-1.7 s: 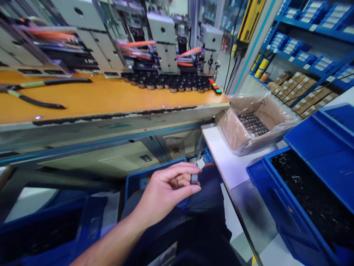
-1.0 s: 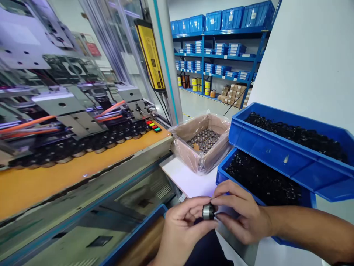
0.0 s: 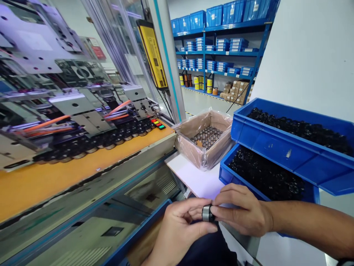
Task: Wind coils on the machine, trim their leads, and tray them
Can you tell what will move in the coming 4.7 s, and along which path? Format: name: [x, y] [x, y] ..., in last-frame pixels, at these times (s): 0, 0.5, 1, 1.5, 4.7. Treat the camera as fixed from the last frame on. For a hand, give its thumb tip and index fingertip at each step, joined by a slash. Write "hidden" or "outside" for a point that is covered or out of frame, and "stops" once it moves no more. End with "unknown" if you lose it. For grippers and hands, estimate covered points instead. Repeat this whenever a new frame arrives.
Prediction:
silver metal stator ring: [206, 214] [207, 212] [213, 210] [212, 210] hidden
black plastic end cap: [211, 214] [212, 211] [215, 206] [211, 205] hidden
left hand: [219, 231]/[214, 206] [219, 229]/[212, 203] [222, 223]/[212, 198] [216, 215]/[212, 205] [213, 125]/[211, 124]
right hand: [221, 218]/[213, 214] [223, 214]/[213, 211] [223, 217]/[215, 208] [222, 212]/[212, 208] [244, 168]/[238, 170]

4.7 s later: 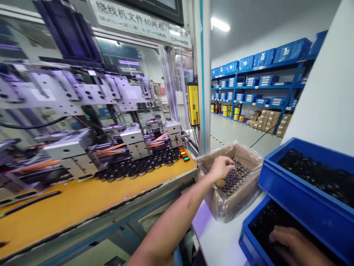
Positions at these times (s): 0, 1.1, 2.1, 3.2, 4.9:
left hand: [237, 166]/[235, 164] outside outside outside outside
right hand: [279, 245]/[269, 244] outside outside outside [341, 198]/outside

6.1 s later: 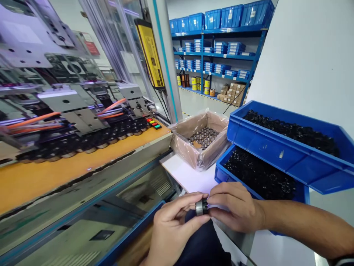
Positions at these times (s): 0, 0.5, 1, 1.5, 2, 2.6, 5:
silver metal stator ring: [200, 208] [199, 212] [200, 214] [206, 215] [204, 207] [201, 206] hidden
black plastic end cap: [205, 206] [204, 212] [206, 214] [206, 210] [203, 202] [203, 202] hidden
left hand: [207, 215]/[204, 197] [208, 225]/[204, 201] [213, 225]/[208, 203] [204, 218]/[207, 210] [194, 205]/[203, 190] [198, 210]/[202, 203] [207, 131]/[206, 130]
right hand: [210, 211]/[206, 206] [213, 218]/[205, 212] [209, 220]/[204, 207] [214, 215]/[206, 213] [210, 210]/[204, 202] [207, 211]/[199, 203] [236, 166]/[232, 167]

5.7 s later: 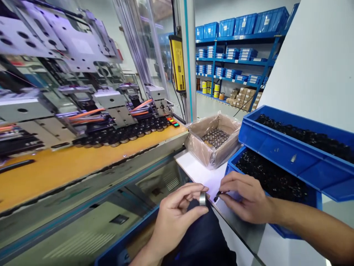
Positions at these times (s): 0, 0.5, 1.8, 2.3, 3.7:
silver metal stator ring: [202, 199] [208, 200] [211, 197] [211, 199] [211, 202]
left hand: [207, 207]/[204, 191] [213, 209]/[210, 194] [219, 210]/[215, 190] [218, 212]/[214, 192] [219, 215]/[214, 193]
right hand: [223, 193]/[219, 193] [223, 199]/[218, 197] [221, 200]/[215, 194] [220, 203]/[214, 194] [219, 207]/[215, 198]

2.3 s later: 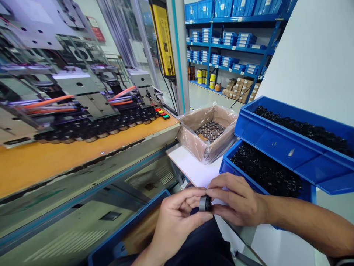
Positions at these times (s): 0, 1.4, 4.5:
silver metal stator ring: [203, 203] [203, 206] [179, 194]
left hand: [212, 215]/[207, 194] [213, 220]/[208, 195] [186, 204]/[184, 188]
right hand: [214, 208]/[207, 198] [212, 212]/[208, 202] [300, 116]/[305, 122]

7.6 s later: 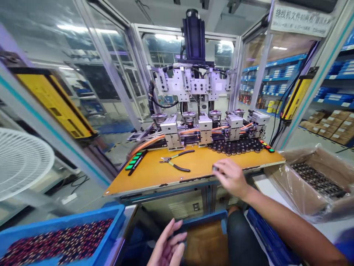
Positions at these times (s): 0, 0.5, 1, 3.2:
silver metal stator ring: [215, 169] [217, 148] hidden hidden
cutting pliers with black and green handles: [175, 160] [175, 160] [175, 160] [176, 108]
right hand: [213, 176]/[211, 174] [216, 162]/[213, 150] [178, 169]/[177, 152] [179, 94]/[167, 110]

